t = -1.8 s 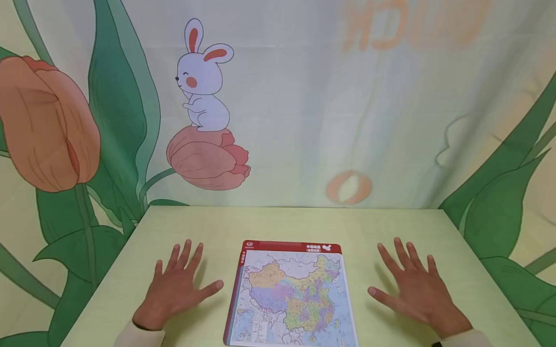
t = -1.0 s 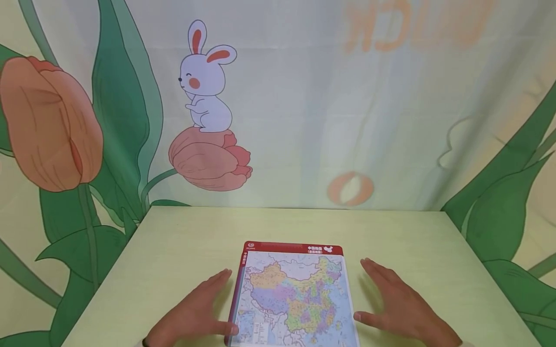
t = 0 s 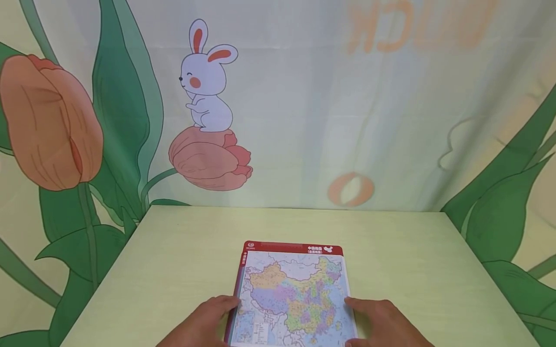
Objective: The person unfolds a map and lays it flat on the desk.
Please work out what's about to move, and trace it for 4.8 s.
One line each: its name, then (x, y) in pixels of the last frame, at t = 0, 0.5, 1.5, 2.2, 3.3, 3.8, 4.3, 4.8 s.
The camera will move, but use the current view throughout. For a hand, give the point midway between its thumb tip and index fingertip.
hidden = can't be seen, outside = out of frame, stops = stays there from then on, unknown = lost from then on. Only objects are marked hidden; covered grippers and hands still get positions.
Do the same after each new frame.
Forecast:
left hand: (247, 315) (246, 315) (244, 317) (248, 319) (258, 328) unknown
right hand: (339, 311) (337, 318) (336, 321) (343, 312) (346, 294) (345, 285) (345, 284) (331, 298)

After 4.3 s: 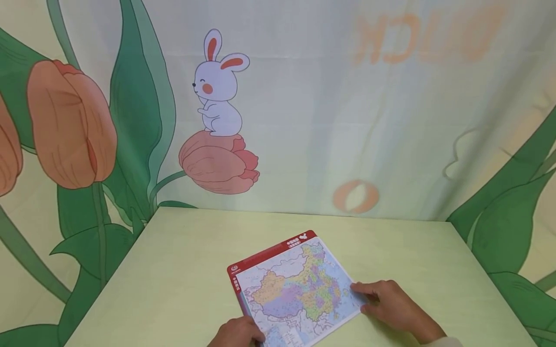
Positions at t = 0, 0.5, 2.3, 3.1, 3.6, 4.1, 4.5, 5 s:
folding map with red border: (294, 290) (293, 290) (296, 291) (296, 291) (297, 288) (298, 284) stops
left hand: (267, 337) (257, 313) (239, 264) (239, 265) (239, 270) (239, 277) (240, 285) (244, 287)
right hand: (349, 289) (334, 303) outside outside unknown

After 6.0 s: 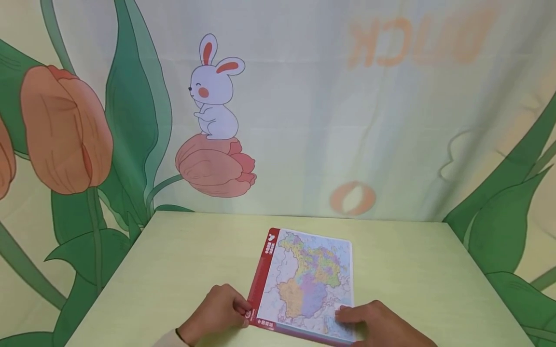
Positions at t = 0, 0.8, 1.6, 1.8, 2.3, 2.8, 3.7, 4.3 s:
right hand: (333, 318) (334, 319) (299, 314) (290, 312) (271, 310) (262, 308) (264, 309) (284, 305)

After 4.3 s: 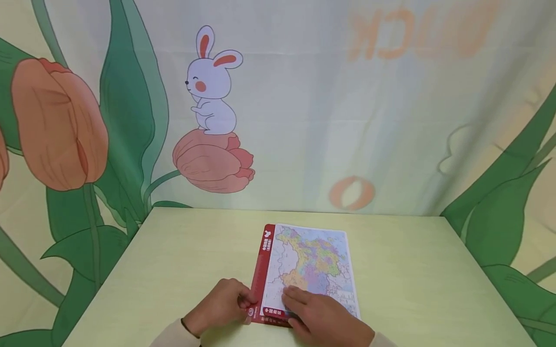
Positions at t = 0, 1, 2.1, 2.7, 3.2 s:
folding map with red border: (305, 273) (303, 268) (304, 275) (307, 268) (332, 278)
left hand: (256, 301) (256, 300) (236, 299) (207, 303) (207, 302)
right hand: (284, 299) (317, 281) (362, 256) (398, 255) (443, 277)

